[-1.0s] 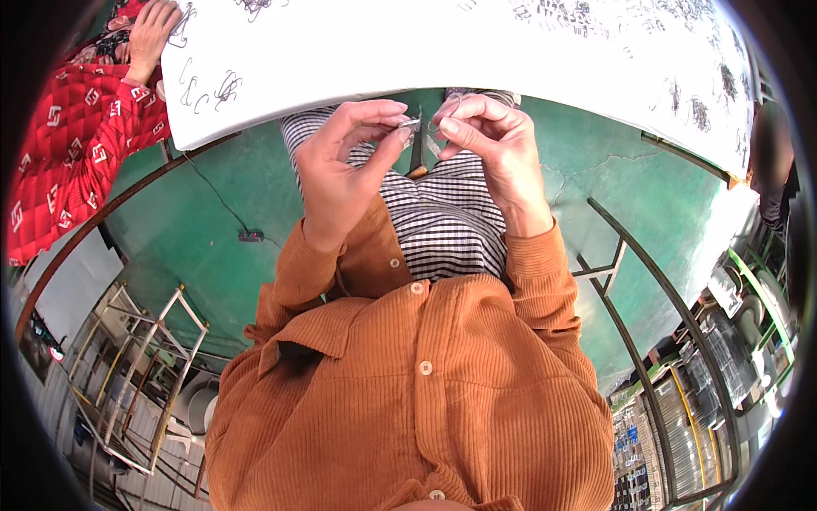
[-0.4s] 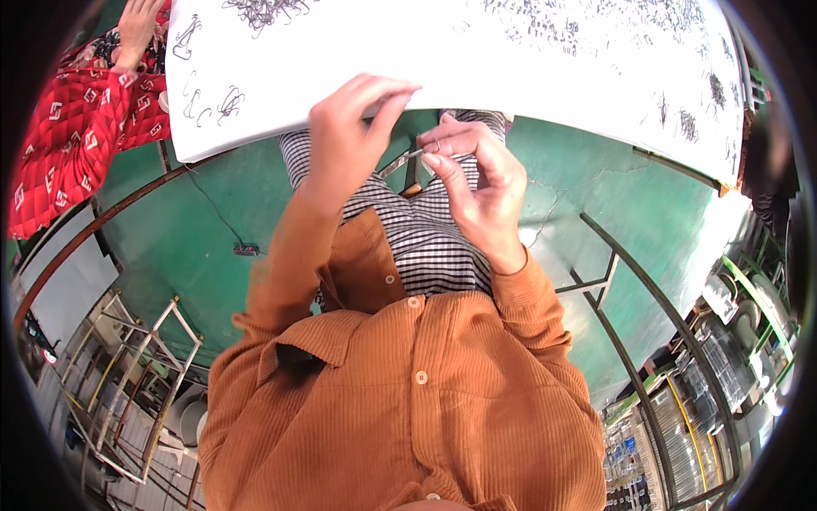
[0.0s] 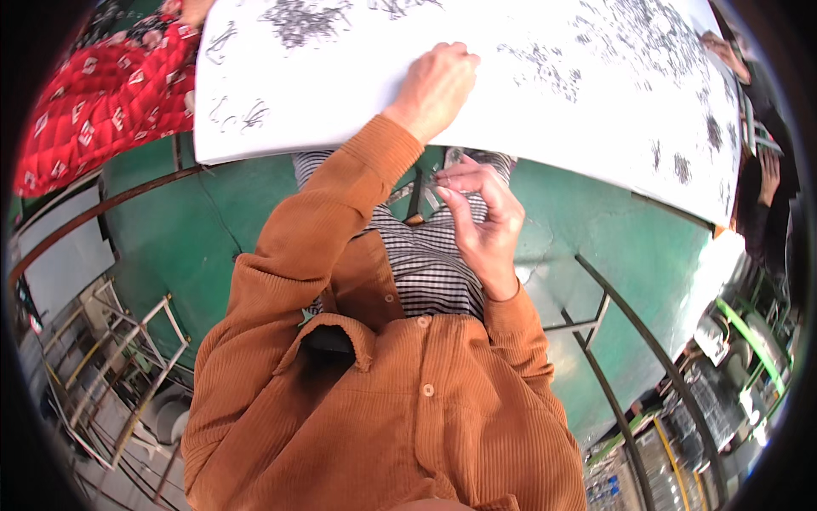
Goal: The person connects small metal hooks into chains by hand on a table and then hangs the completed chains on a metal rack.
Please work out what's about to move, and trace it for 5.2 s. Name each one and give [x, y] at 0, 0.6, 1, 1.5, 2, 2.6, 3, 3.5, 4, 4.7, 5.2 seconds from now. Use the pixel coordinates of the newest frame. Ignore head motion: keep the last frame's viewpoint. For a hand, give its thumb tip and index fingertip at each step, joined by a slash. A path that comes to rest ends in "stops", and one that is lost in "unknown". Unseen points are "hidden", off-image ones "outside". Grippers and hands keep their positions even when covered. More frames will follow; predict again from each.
small metal wire hook: [434, 181] [383, 153] hidden hidden hidden hidden hidden hidden hidden hidden hidden
small flat metal clip: hidden [379, 146] [363, 161] [381, 171] [387, 165] [423, 173] [436, 182] [412, 157] hidden hidden hidden
small metal wire hook: hidden hidden hidden [355, 2] [396, 150] [423, 166] [436, 179] [412, 155] [383, 154] [370, 152] hidden
small flat metal clip: hidden hidden hidden hidden hidden hidden [474, 52] [385, 114] [376, 144] [353, 150] [358, 171]
left hand: [468, 75]/[471, 65] [368, 148]/[366, 134] [353, 166]/[351, 155] [370, 177]/[368, 169] [377, 172]/[373, 163] [416, 114]/[419, 104] [468, 56]/[476, 48] [378, 115]/[374, 102] [363, 151]/[357, 140] [341, 157]/[334, 148] [345, 178]/[331, 171]
right hand: [443, 187]/[450, 187] [392, 161]/[397, 157] [383, 84]/[386, 76] [370, 9]/outside [406, 151]/[405, 148] [413, 177]/[427, 172] [430, 187]/[444, 180] [408, 169]/[419, 164] [382, 166]/[389, 160] [370, 162]/[374, 156] [373, 5]/[377, 0]

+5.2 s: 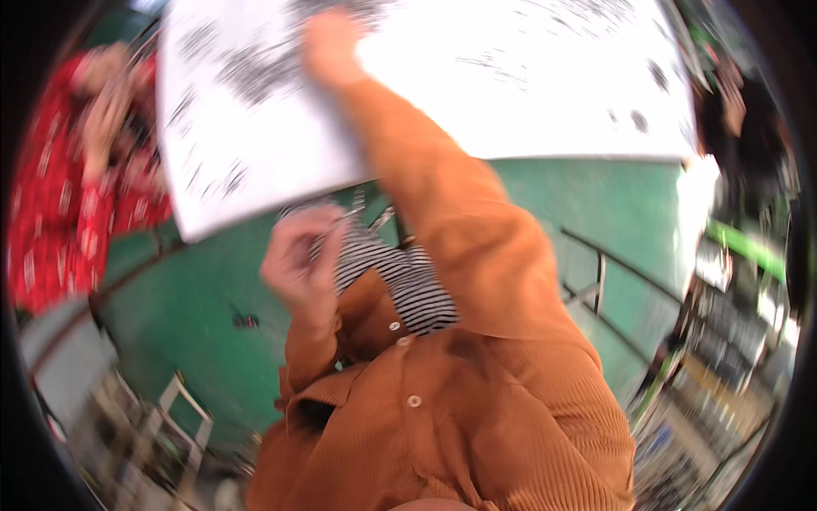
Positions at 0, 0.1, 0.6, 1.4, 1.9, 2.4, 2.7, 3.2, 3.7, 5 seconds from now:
small flat metal clip: [347, 217] [330, 216] [331, 193] [384, 213] [381, 217] [382, 224] [387, 226] [383, 198] [403, 201] [399, 188]
small metal wire hook: hidden hidden hidden [353, 51] [346, 75] [353, 72] [350, 74] [399, 196] [406, 201] [399, 186]
left hand: [336, 226]/[323, 223] [324, 221]/[311, 219] [319, 196]/[310, 195] [374, 222]/[367, 222] [372, 223]/[362, 226] [373, 231]/[364, 233] [376, 230]/[369, 230] [378, 209]/[366, 200] [395, 208]/[385, 198] [388, 175]/[389, 160]
right hand: [315, 47]/[317, 42] [296, 50]/[301, 41] [562, 114]/[563, 107] [369, 62]/[357, 50] [364, 65]/[363, 61] [385, 51]/[368, 43] [362, 67]/[360, 63] [400, 191]/[400, 186] [406, 199]/[413, 194] [407, 189]/[412, 185]

